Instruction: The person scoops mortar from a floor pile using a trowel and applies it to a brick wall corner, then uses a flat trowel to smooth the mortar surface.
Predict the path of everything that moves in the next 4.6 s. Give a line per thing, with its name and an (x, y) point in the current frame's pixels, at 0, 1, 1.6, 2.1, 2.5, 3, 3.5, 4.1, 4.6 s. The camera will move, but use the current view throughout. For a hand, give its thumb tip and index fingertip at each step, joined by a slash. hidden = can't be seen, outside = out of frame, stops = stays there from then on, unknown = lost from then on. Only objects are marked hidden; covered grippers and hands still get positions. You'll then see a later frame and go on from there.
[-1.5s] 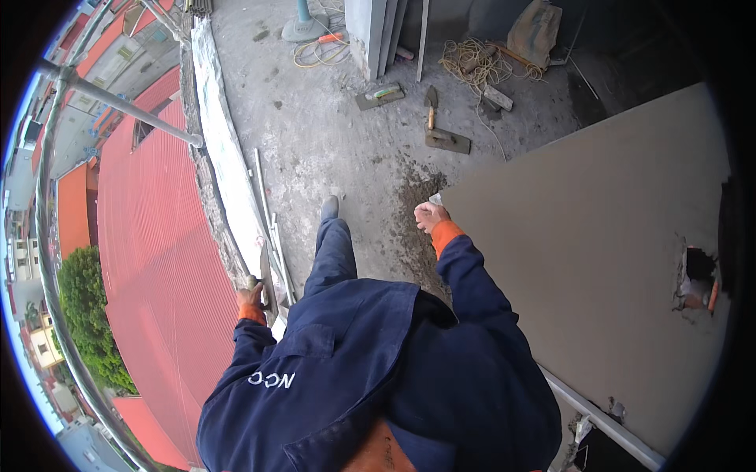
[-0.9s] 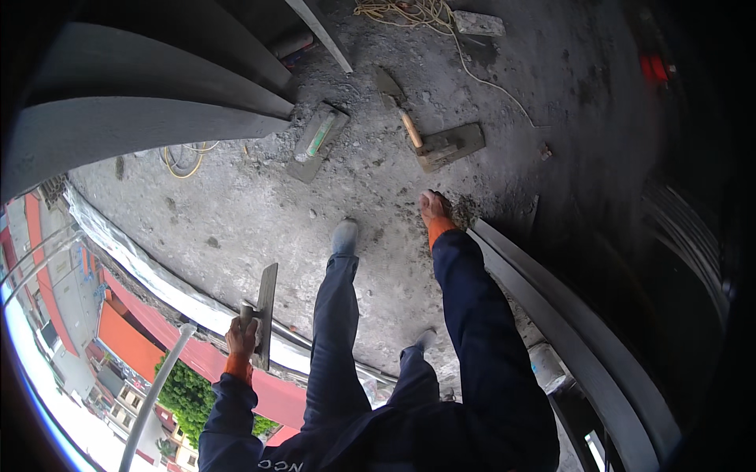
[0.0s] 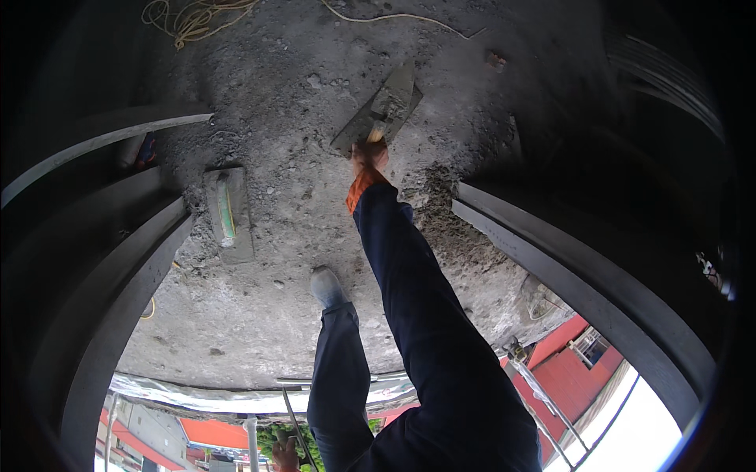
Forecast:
rectangular plastering float: (298, 430) (279, 392) (530, 360) (557, 312) (595, 308) (595, 304) (608, 278) (577, 249) (570, 245)
pointed trowel with wooden handle: (387, 109) hidden (625, 427) (634, 380) (655, 354) (654, 301) (641, 274) (610, 245) (607, 239)
left hand: (295, 439)/(288, 442) (268, 400)/(249, 395) (538, 361)/(531, 359) (561, 313)/(558, 306) (600, 309)/(595, 304) (593, 314)/(593, 312) (608, 281)/(602, 282) (579, 253)/(571, 255) (572, 250)/(564, 252)
right hand: (356, 141)/(370, 140) (491, 372)/(492, 353) (553, 398)/(544, 398) (579, 364)/(574, 365) (606, 336)/(603, 337) (609, 285)/(609, 281) (607, 245)/(607, 235) (579, 210)/(579, 200) (578, 211)/(579, 202)

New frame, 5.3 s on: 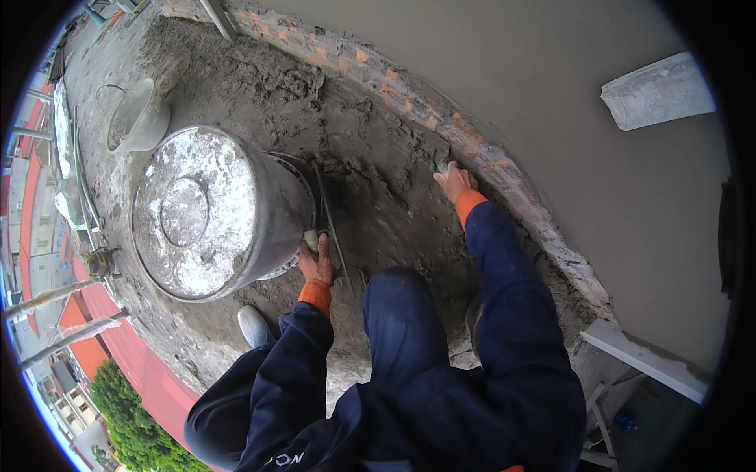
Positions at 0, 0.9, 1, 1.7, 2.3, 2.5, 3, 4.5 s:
rectangular plastering float: (332, 230) (332, 185) (333, 182) (348, 229) (358, 221) (367, 218) (350, 226) (352, 222)
pointed trowel with wooden handle: (443, 158) (430, 201) (437, 195) (393, 165) (416, 225) (399, 226) (424, 194) (427, 222)
left hand: (325, 235)/(313, 239) (332, 187)/(310, 196) (332, 185)/(309, 194) (343, 241)/(326, 246) (355, 226)/(336, 230) (360, 223)/(355, 230) (344, 232)/(340, 243) (345, 226)/(344, 237)
right hand: (433, 175)/(449, 167) (422, 238)/(437, 230) (429, 231)/(443, 224) (425, 193)/(422, 173) (399, 252)/(412, 250) (391, 243)/(406, 242) (425, 229)/(435, 219) (420, 261)/(433, 257)

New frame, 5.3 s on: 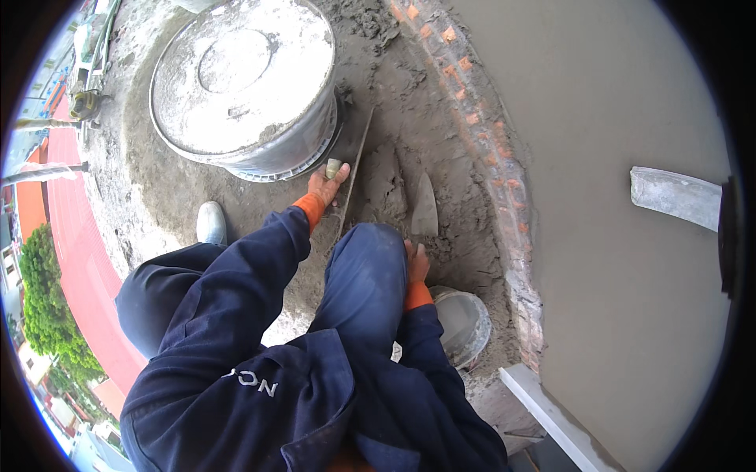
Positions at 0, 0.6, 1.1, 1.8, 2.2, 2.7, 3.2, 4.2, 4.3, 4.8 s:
rectangular plastering float: (356, 171) (370, 170) (385, 173) (464, 189) (399, 155) hidden hidden hidden hidden hidden
pointed trowel with wooden handle: (423, 215) (419, 187) (401, 195) (510, 211) (697, 195) (571, 259) hidden hidden hidden hidden
left hand: (352, 168)/(343, 175) (360, 162)/(358, 173) (380, 164)/(368, 175) (453, 203)/(459, 203) (361, 228)/(373, 228) unknown
right hand: (397, 242)/(409, 237) (400, 214)/(416, 215) (399, 206)/(392, 214) (475, 258)/(496, 256) (621, 330)/(647, 291) (532, 335)/(532, 325) unknown

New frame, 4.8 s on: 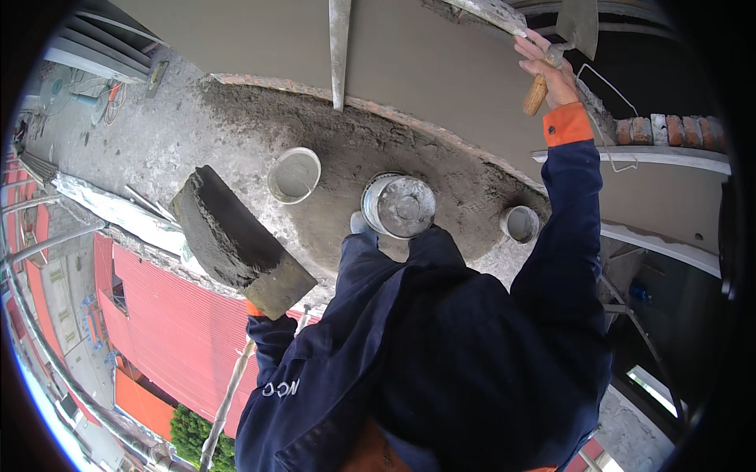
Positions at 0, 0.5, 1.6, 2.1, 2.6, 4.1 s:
rectangular plastering float: (240, 242) (315, 164) (437, 138) (490, 71) (583, 41) (686, 135)
pointed trowel with wooden handle: (569, 35) (615, 207) (570, 210) (659, 119) (686, 188) hidden
left hand: (275, 280)/(274, 273) (323, 218)/(325, 206) (428, 210)/(433, 195) (493, 130)/(499, 112) (588, 75)/(585, 71) (667, 109)/(670, 134)
right hand: (533, 65)/(531, 35) (568, 205)/(573, 194) (546, 237)/(548, 234) (653, 173)/(656, 165) (681, 221)/(676, 232) unknown

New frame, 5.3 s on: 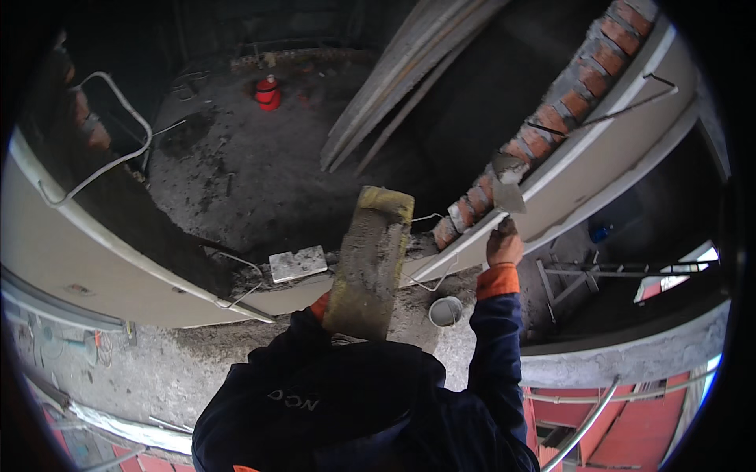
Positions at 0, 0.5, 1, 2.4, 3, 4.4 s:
rectangular plastering float: hidden hidden hidden (444, 249) (418, 267) (372, 276)
pointed trowel with wooden handle: (508, 195) (531, 176) (542, 169) (559, 241) (473, 230) (528, 180)
right hand: (493, 229)/(504, 221) (510, 201)/(512, 206) (534, 185)/(533, 192) (545, 280)/(540, 280) (471, 261)/(482, 258) (525, 192)/(523, 202)

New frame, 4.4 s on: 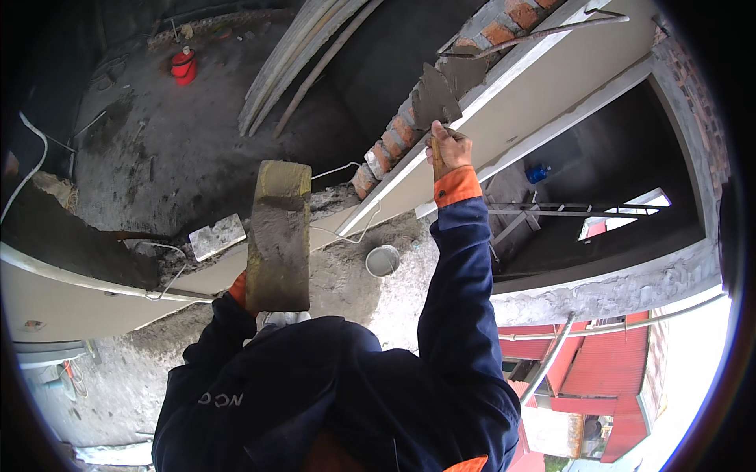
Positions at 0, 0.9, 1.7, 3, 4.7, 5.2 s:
rectangular plastering float: (280, 236) (291, 227) (314, 213) (305, 231) hidden hidden
pointed trowel with wooden handle: (436, 110) (446, 152) (474, 187) (458, 88) (487, 64) (494, 59)
left hand: (254, 264)/(272, 262) (262, 248)/(284, 252) (280, 233)/(301, 235) (271, 250)/(290, 249) unknown
right hand: (434, 122)/(432, 133) (434, 189)/(432, 198) (464, 221)/(459, 228) (438, 123)/(448, 128) (492, 75)/(488, 86) (501, 74)/(495, 86)

